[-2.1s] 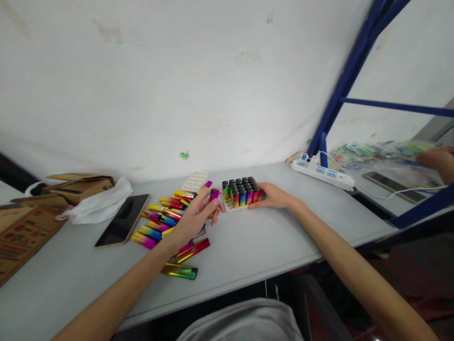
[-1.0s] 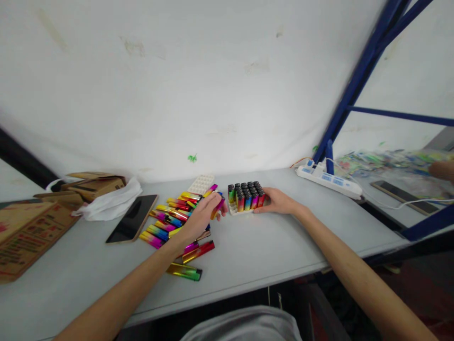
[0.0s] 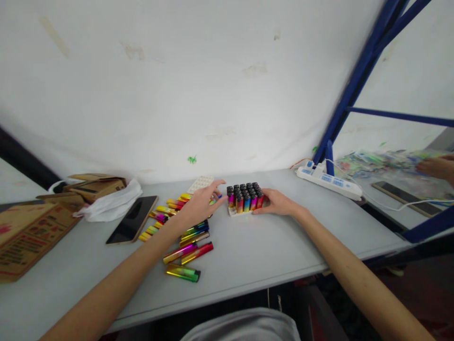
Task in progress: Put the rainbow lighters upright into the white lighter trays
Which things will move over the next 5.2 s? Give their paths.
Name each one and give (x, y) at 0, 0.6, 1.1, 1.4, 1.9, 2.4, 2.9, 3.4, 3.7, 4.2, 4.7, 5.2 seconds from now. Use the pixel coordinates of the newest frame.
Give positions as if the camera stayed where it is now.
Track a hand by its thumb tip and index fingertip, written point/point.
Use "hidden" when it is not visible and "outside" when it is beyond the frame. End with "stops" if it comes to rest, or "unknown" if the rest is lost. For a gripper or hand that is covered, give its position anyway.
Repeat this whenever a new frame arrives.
green and gold lighter: hidden (195, 224) (196, 221) (200, 201) (218, 210) (217, 205) (224, 199) (230, 199) stops
blue and gold lighter: hidden (215, 199) (215, 199) (215, 199) (215, 199) (215, 199) (215, 199) (215, 199) (215, 199) (215, 199) (220, 198) (207, 184)
left hand: (226, 198)/(226, 186) (202, 227)/(205, 223) (195, 230)/(193, 225) (209, 203)/(206, 201) (230, 208)/(218, 220) (227, 204)/(222, 207) (231, 199)/(233, 201) (231, 201)/(233, 196) (234, 205)/(236, 195) (212, 195)/(210, 198) (222, 201)/(220, 198) (216, 182)/(213, 189)

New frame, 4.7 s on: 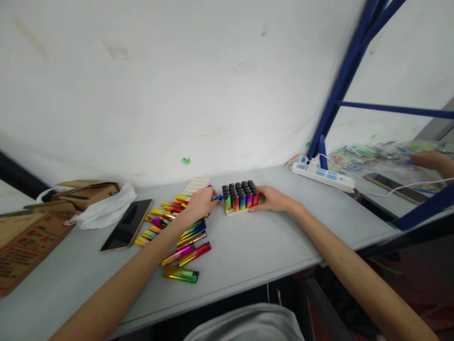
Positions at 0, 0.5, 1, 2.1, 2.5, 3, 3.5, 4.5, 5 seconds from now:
white tray filled with lighters: (240, 199) (240, 199) (240, 199) (240, 199) (240, 199) (235, 199) (250, 177) stops
white slotted lighter tray: (196, 185) (196, 185) (196, 185) (196, 185) (196, 185) (196, 185) (200, 183) (213, 188) (223, 202)
blue and gold lighter: (216, 199) (201, 185) (205, 203) (223, 205) (227, 204) (222, 205) hidden hidden hidden
left hand: (219, 201)/(217, 198) (211, 183)/(208, 189) (208, 197)/(207, 211) (230, 208)/(231, 205) (230, 207)/(232, 202) (226, 209)/(226, 196) (207, 192)/(195, 185) (216, 197)/(212, 187) (228, 214)/(229, 194)
right hand: (250, 212)/(250, 199) (250, 212)/(249, 198) (250, 212)/(249, 198) (250, 212)/(250, 199) (246, 214)/(248, 199) (244, 214)/(239, 195) (253, 187)/(261, 182) (236, 196)/(237, 188) (238, 226)/(234, 214)

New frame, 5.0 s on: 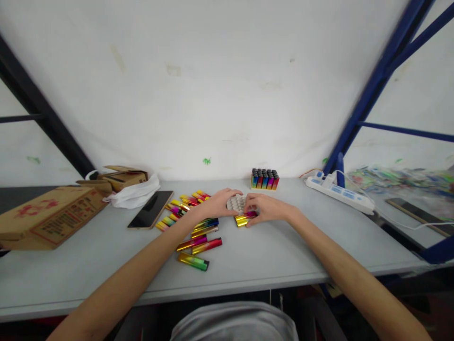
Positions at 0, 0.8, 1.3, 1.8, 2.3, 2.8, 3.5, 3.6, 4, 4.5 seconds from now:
white slotted lighter tray: (236, 203) (244, 203) (255, 192) (253, 208) (247, 214) (244, 216) (243, 215) (243, 215) (237, 220) (235, 221)
magenta and gold lighter: (246, 216) (246, 217) (234, 208) (227, 198) (227, 202) (225, 201) (224, 196) (224, 196) (243, 203) (243, 203)
silver and gold lighter: (244, 222) (243, 225) (232, 214) (225, 208) stops
left hand: (239, 214)/(243, 196) (245, 226)/(247, 225) (230, 214)/(239, 205) (233, 200)/(232, 198) (233, 194)/(227, 209) (234, 201)/(226, 211) (231, 195)/(227, 198) (231, 193)/(227, 199) (245, 199)/(244, 198) (248, 201)/(247, 200)
right hand: (248, 227)/(246, 215) (249, 210)/(247, 194) (261, 194)/(259, 180) (263, 212)/(255, 202) (256, 227)/(247, 204) (254, 231)/(246, 209) (253, 231)/(243, 206) (256, 230)/(246, 203) (253, 231)/(248, 210) (250, 232)/(245, 209)

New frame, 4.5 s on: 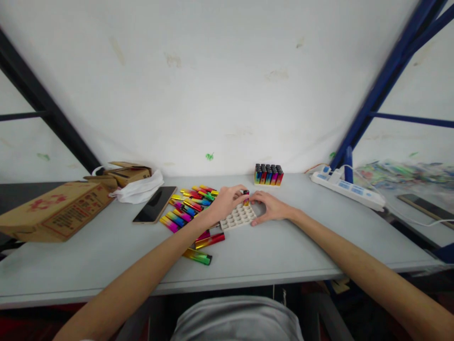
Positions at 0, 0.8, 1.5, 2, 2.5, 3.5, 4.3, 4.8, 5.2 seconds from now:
white slotted lighter tray: (238, 217) (250, 205) (245, 209) stops
magenta and gold lighter: (246, 199) (258, 191) stops
green and gold lighter: (197, 256) (197, 256) (211, 215) (224, 194) (230, 199) (259, 197) (255, 195) stops
left hand: (251, 196)/(250, 195) (223, 215)/(221, 215) (217, 220)/(217, 214) (229, 187)/(223, 199) (235, 191)/(234, 199) (258, 197)/(262, 197) (221, 194)/(221, 198) (219, 191)/(220, 190) (217, 200)/(220, 198)
right hand: (253, 228)/(248, 205) (262, 221)/(263, 201) (260, 224)/(262, 205) (256, 224)/(260, 206) (255, 225)/(259, 205) (254, 223)/(256, 204) (255, 222)/(260, 206) stops

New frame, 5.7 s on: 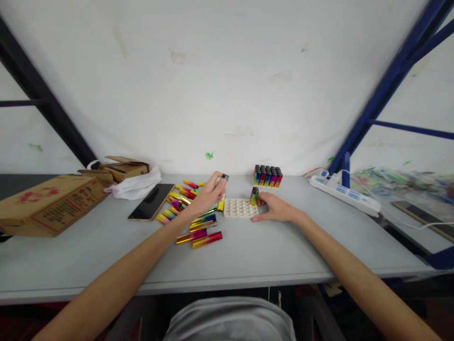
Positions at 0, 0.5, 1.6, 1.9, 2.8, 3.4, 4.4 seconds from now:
silver and gold lighter: (222, 182) (229, 197) (253, 201) stops
red and gold lighter: (203, 185) (203, 185) (203, 185) (203, 185) (203, 185) (212, 184) (231, 195)
left hand: (228, 182)/(227, 185) (234, 190)/(230, 202) (255, 202)/(257, 198) (256, 201)/(259, 198) (254, 203)/(256, 195) (210, 182)/(214, 177) (234, 186)/(231, 201)

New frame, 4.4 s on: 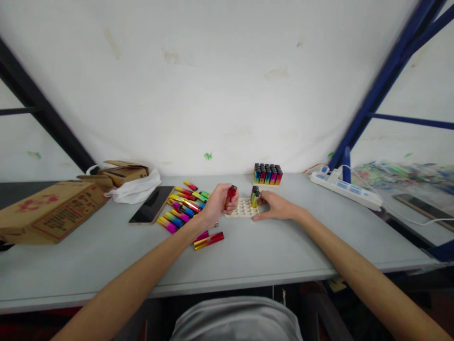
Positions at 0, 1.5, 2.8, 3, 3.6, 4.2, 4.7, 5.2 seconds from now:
red and gold lighter: (230, 196) (254, 204) (255, 202) (255, 202) (255, 202) (255, 202) (255, 202) hidden
green and gold lighter: (202, 194) (202, 194) (213, 187) (216, 181) (232, 192) (229, 197) (238, 195) (257, 205)
left hand: (234, 186)/(231, 201) (256, 206)/(258, 206) (210, 190)/(212, 188) (217, 184)/(217, 181) (240, 189)/(238, 195) (234, 190)/(227, 203) (242, 192)/(239, 199) (254, 208)/(256, 204)

